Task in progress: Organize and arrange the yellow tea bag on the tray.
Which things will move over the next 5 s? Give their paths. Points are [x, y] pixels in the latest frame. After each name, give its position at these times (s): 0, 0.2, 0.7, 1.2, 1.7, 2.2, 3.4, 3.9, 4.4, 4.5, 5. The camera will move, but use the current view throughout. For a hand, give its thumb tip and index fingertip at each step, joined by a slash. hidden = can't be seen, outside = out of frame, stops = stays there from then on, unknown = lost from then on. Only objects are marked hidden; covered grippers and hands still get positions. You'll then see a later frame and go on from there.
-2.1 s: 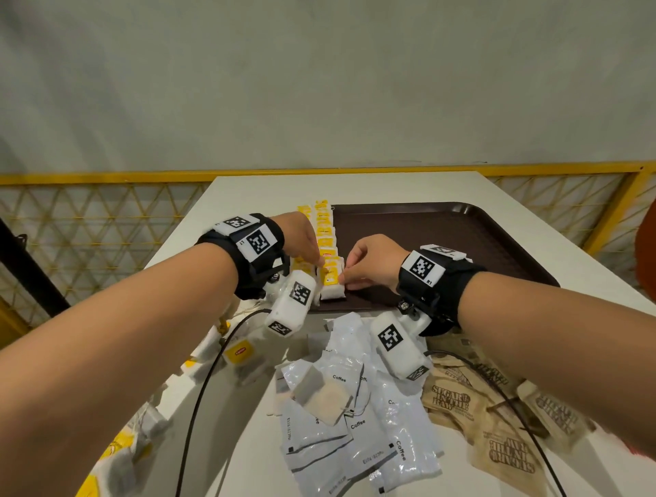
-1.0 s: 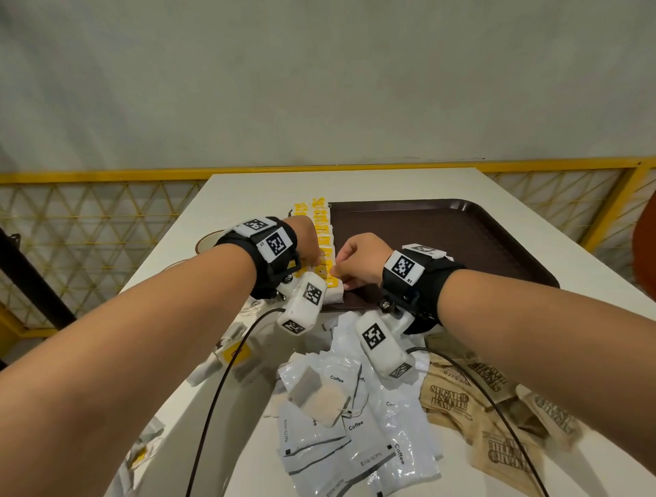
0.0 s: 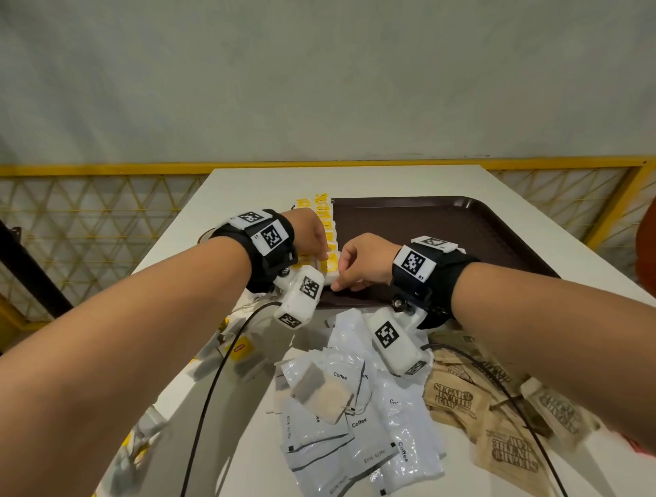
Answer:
tea bag with yellow tag: [322, 394] [322, 394] [322, 394] [310, 382] [316, 282] [341, 259] [356, 265] [356, 277] [337, 281] stops
left hand: [329, 254]/[324, 252] [327, 262]/[320, 256] [278, 314]/[282, 311] [259, 347]/[257, 341] [256, 350]/[264, 329] [261, 348]/[260, 332] [300, 266]/[303, 255] [337, 272]/[342, 258] [321, 257]/[322, 252] [320, 259]/[319, 254] [330, 273]/[321, 274]
right hand: [332, 287]/[342, 275] [329, 290]/[337, 281] [318, 367]/[304, 344] [298, 378]/[294, 358] [320, 279]/[324, 270] [346, 255]/[333, 250] [362, 259]/[361, 257] [362, 276]/[357, 264] [334, 296]/[332, 270] [333, 296]/[331, 271] [344, 292]/[350, 280]

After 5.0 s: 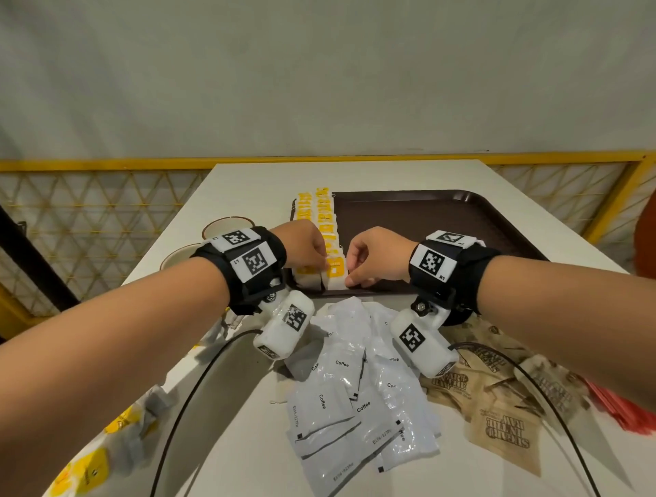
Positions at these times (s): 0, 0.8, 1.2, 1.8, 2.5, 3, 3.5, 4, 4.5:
left hand: [331, 263]/[323, 264] [317, 261]/[311, 254] [322, 259]/[319, 258] [324, 239]/[310, 239] [322, 233]/[309, 234] [320, 236]/[314, 235] [310, 234]/[300, 230] [317, 238]/[307, 237] [320, 247]/[306, 248]
right hand: [344, 281]/[350, 270] [357, 271]/[338, 277] [341, 268]/[340, 258] [345, 271]/[334, 263] [344, 259]/[330, 256] [336, 248]/[340, 256] [340, 250]/[347, 255] [349, 248]/[341, 241] [346, 260]/[339, 255]

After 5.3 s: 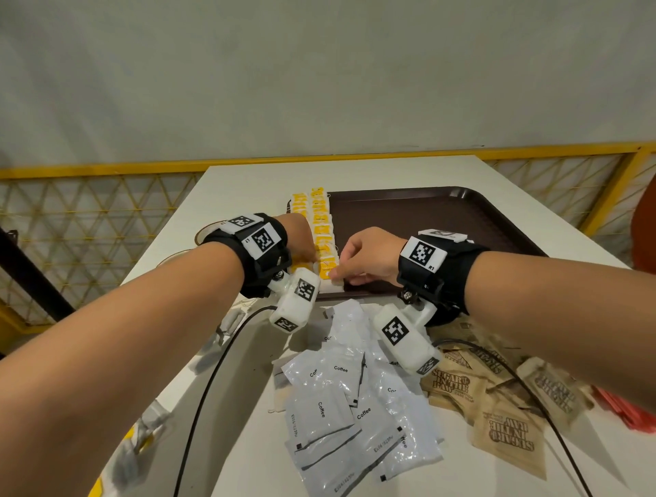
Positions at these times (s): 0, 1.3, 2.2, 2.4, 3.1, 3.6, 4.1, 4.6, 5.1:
bunch of yellow-tagged tea bags: [117, 467] [117, 467] outside [57, 494] [179, 363] [336, 252] [343, 258] [334, 259] [324, 255]
bunch of white tea bags: hidden hidden [165, 349] [169, 353] [286, 277] [368, 273] [383, 278] [392, 275] [371, 271]
left hand: [320, 254]/[305, 252] [301, 246]/[314, 235] [100, 494]/[162, 404] [116, 471]/[163, 405] [219, 325]/[211, 302] [329, 243]/[316, 235] [330, 252]/[326, 238] [324, 253]/[315, 241] [319, 251]/[302, 240]
right hand: [328, 276]/[342, 268] [331, 247]/[327, 242] [176, 339]/[158, 330] [183, 379]/[163, 341] [264, 278]/[260, 270] [365, 223]/[328, 232] [373, 243]/[358, 251] [386, 240]/[372, 243] [328, 264]/[331, 259]

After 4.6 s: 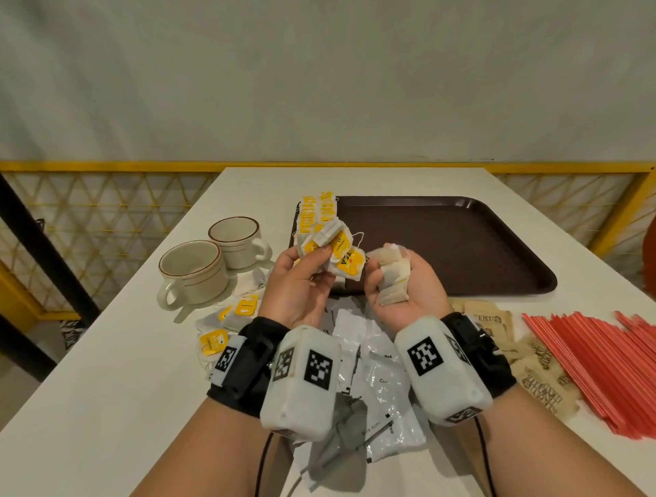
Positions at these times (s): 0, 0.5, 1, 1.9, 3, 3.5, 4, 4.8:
bunch of yellow-tagged tea bags: [334, 249] [326, 242] [307, 288] [318, 251] [336, 268] [338, 270] [335, 268] [324, 256]
bunch of white tea bags: [392, 274] [370, 266] [387, 256] [397, 250] [388, 251] [381, 254] [378, 258] [370, 296]
tea bag with yellow TEA label: hidden hidden [350, 258] [363, 258] [356, 267] [348, 273] [340, 271] hidden
left hand: [327, 249]/[319, 238] [322, 247]/[308, 236] [311, 295]/[304, 281] [308, 244]/[310, 245] [331, 265]/[339, 249] [328, 260]/[333, 248] [323, 253]/[325, 242] [318, 255]/[308, 236]
right hand: [387, 240]/[374, 243] [329, 257]/[332, 253] [354, 264]/[359, 260] [364, 254]/[362, 246] [351, 255]/[360, 248] [345, 262]/[351, 255] [340, 261]/[331, 255] [348, 324]/[344, 307]

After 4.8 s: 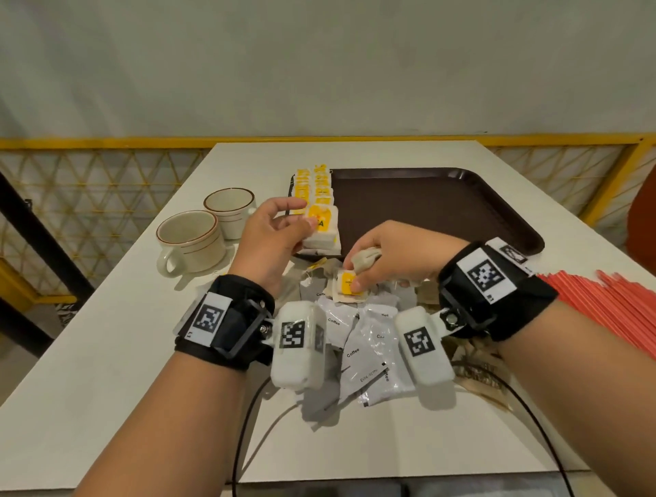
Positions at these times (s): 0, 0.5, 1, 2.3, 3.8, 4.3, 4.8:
bunch of yellow-tagged tea bags: [321, 222] [327, 226] [329, 232] [319, 228] [316, 224] [317, 224] [338, 163]
bunch of white tea bags: [366, 258] [376, 219] [366, 203] [366, 211] [362, 266] [364, 247] [384, 141]
tea bag with yellow tag: [348, 285] [353, 260] [343, 232] hidden hidden hidden hidden
tea bag with yellow tag: hidden hidden [346, 276] [349, 257] hidden hidden hidden
tea bag with yellow tag: hidden hidden [348, 290] [348, 290] [346, 289] [347, 271] [360, 162]
left hand: [315, 220]/[305, 201] [320, 224]/[316, 214] [325, 228]/[328, 217] [315, 230]/[311, 220] [310, 225]/[305, 210] [309, 226]/[304, 211] [335, 164]/[338, 152]
right hand: [346, 285]/[341, 270] [348, 250]/[342, 225] [334, 221]/[336, 206] [340, 229]/[343, 236] [357, 290]/[353, 272] [359, 273]/[358, 262] [365, 161]/[366, 152]

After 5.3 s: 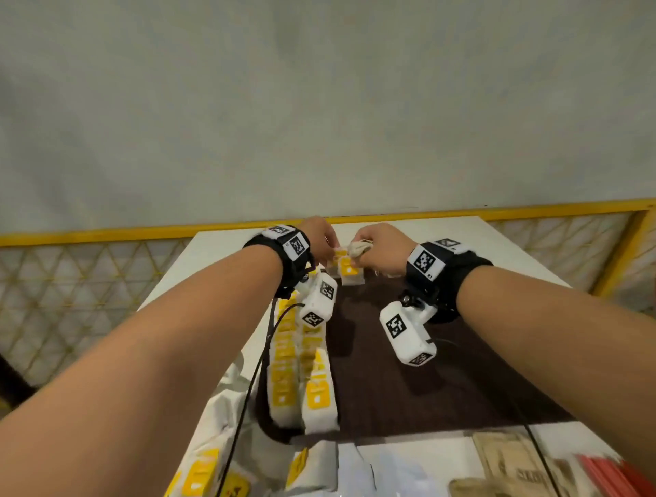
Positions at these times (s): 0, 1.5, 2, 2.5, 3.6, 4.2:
bunch of yellow-tagged tea bags: [340, 261] [332, 272] [333, 267] [333, 272] stops
bunch of white tea bags: [360, 248] [350, 262] [349, 262] [348, 260] [351, 268] [350, 270]
tea bag with yellow tag: [351, 271] [333, 285] stops
left hand: [332, 256]/[335, 253] [323, 266]/[332, 265] [326, 259]/[328, 257] [326, 256]/[323, 260] [326, 270]/[326, 267] [331, 284]/[329, 279]
right hand: [353, 263]/[351, 256] [345, 278]/[351, 278] [340, 276]/[351, 274] [345, 273]/[352, 271] [341, 282]/[354, 281] [340, 285]/[343, 274]

